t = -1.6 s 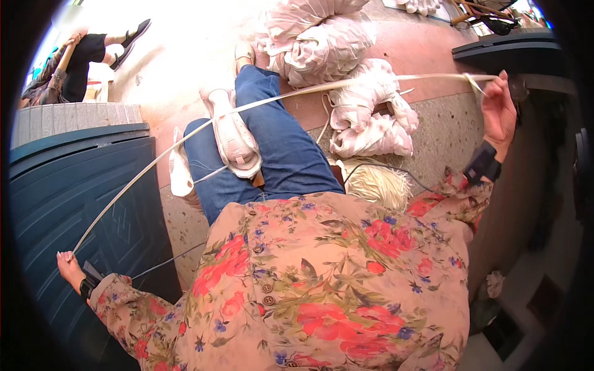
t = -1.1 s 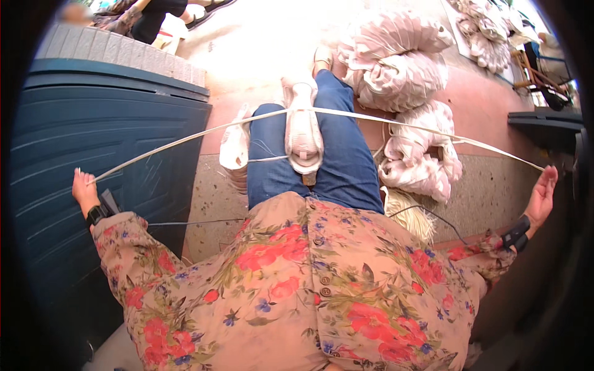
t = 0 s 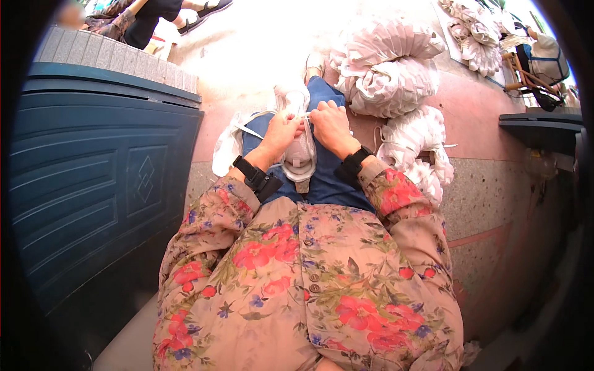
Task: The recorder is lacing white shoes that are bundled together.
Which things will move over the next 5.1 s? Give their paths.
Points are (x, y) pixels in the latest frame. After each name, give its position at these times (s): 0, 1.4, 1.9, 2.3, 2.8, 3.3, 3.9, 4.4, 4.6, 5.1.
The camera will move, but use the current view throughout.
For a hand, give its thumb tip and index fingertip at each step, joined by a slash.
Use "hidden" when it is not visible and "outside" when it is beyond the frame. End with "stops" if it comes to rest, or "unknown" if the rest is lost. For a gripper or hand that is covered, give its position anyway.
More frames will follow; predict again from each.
white shoelace: (303, 115) (307, 112) (312, 118) (302, 120) (293, 121) (291, 110) (291, 118) (288, 117) stops
left hand: (299, 119)/(301, 120) (302, 127)/(301, 125) (306, 101)/(304, 109) (308, 103)/(302, 103) (283, 126)/(282, 127) (282, 119)/(280, 120) (289, 129)/(283, 124) (281, 125)/(283, 121) stops
right hand: (317, 122)/(317, 122) (311, 127)/(312, 124) (367, 128)/(362, 136) unknown

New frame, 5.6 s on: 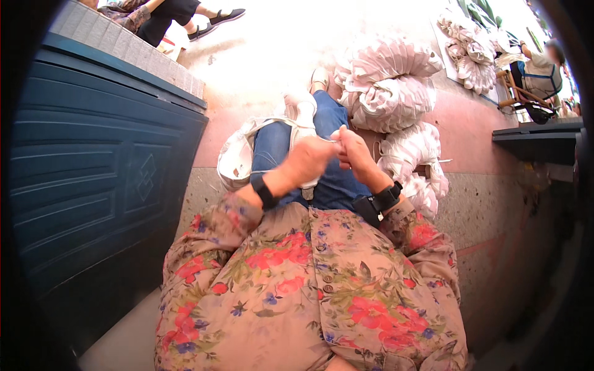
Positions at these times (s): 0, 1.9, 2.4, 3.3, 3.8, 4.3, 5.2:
white shoelace: (302, 126) (339, 117) (340, 109) (338, 109) (320, 95) (288, 127) (303, 132)
white shoe upper: (303, 132) (301, 146) (305, 146) (302, 149) (294, 147) (290, 149) (307, 148)
left hand: (337, 167)/(338, 164) (298, 124)/(299, 120) (297, 116)/(298, 117) (308, 117)/(310, 113) (302, 112)/(299, 111) (122, 103)/(120, 112) (289, 140)/(293, 140)

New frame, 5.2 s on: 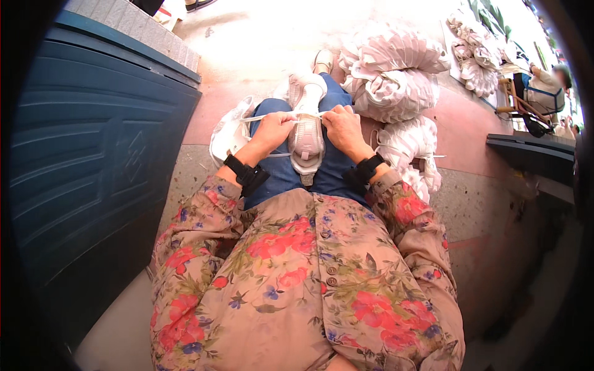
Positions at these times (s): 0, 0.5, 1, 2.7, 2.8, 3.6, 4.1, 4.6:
white shoe upper: (307, 132) (306, 132) (309, 131) (301, 128) stops
left hand: (293, 123)/(296, 123) (292, 116)/(289, 115) (300, 114)/(294, 116) (286, 119)/(282, 116) (284, 120)/(282, 112) (284, 120)/(285, 111) (284, 119)/(284, 116) (286, 112)/(284, 114)
right hand: (327, 120)/(328, 121) (328, 124)/(327, 123) (325, 121)/(326, 119) (323, 127)/(327, 124) (320, 127)/(324, 123) (320, 126)/(320, 121) (296, 125)/(291, 119) (292, 127)/(293, 116)

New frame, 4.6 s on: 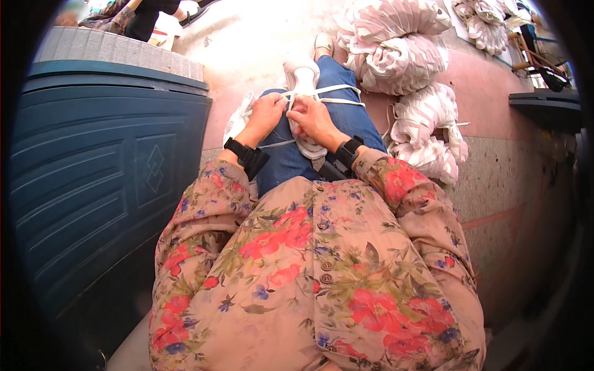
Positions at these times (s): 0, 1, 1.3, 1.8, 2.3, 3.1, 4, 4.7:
white shoelace: (299, 94) (306, 95) (301, 96) (300, 96) (299, 94) (309, 95) stops
left hand: (284, 101)/(283, 104) (298, 106)/(294, 103) (293, 102)/(284, 102) (290, 112)/(291, 107) (292, 109)/(296, 103) (305, 106)/(304, 105) (309, 101)/(310, 103) (311, 102)/(310, 99)
right hand: (292, 115)/(292, 104) (297, 114)/(296, 100) (302, 110)/(296, 103) (306, 106)/(304, 105) (302, 109)/(303, 108) (319, 108)/(323, 104) (315, 98)/(313, 97) (317, 102)/(313, 100)

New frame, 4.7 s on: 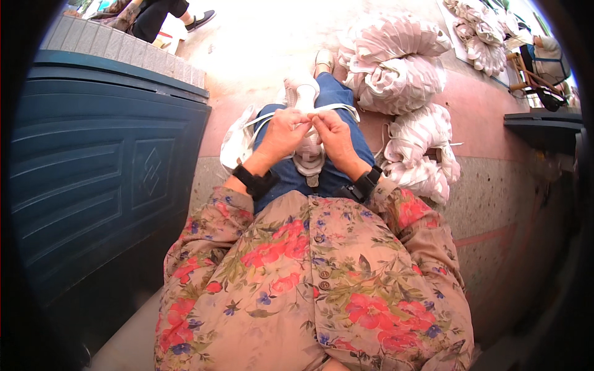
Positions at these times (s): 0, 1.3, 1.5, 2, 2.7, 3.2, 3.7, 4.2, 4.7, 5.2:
white shoelace: (311, 113) (342, 100) (339, 97) (342, 98) (299, 117) (306, 120) (299, 118) (305, 117) stops
left hand: (308, 120)/(307, 117) (304, 98)/(304, 98) (292, 114)/(289, 116) (315, 106)/(315, 97) (128, 130)/(125, 138) (283, 121)/(283, 129) (276, 127)/(277, 131) (289, 126)/(287, 128) (299, 128)/(289, 127) (294, 132)/(291, 129)

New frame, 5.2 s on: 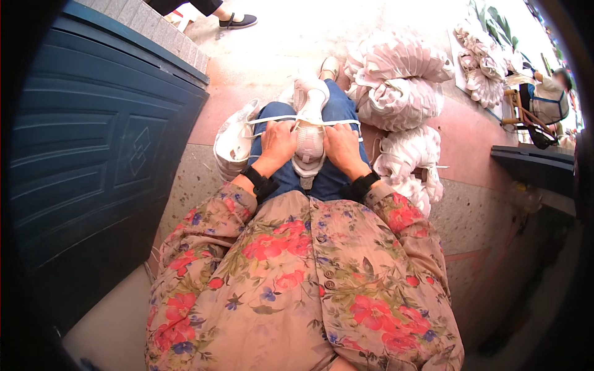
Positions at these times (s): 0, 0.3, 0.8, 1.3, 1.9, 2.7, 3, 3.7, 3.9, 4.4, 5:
white shoelace: (310, 122) (322, 122) (326, 99) (380, 129) (323, 131) (356, 120) (376, 117) (319, 130) (331, 121) (381, 143) (390, 148)
left hand: (296, 132)/(294, 128) (315, 126)/(314, 121) (322, 102)/(319, 93) (322, 111)/(324, 101) (298, 115)/(293, 121) (295, 111)/(299, 105) (331, 127)/(335, 116) (180, 50)/(192, 53) (278, 3)/(308, 12) (296, 114)/(300, 112) (309, 131)/(311, 132)

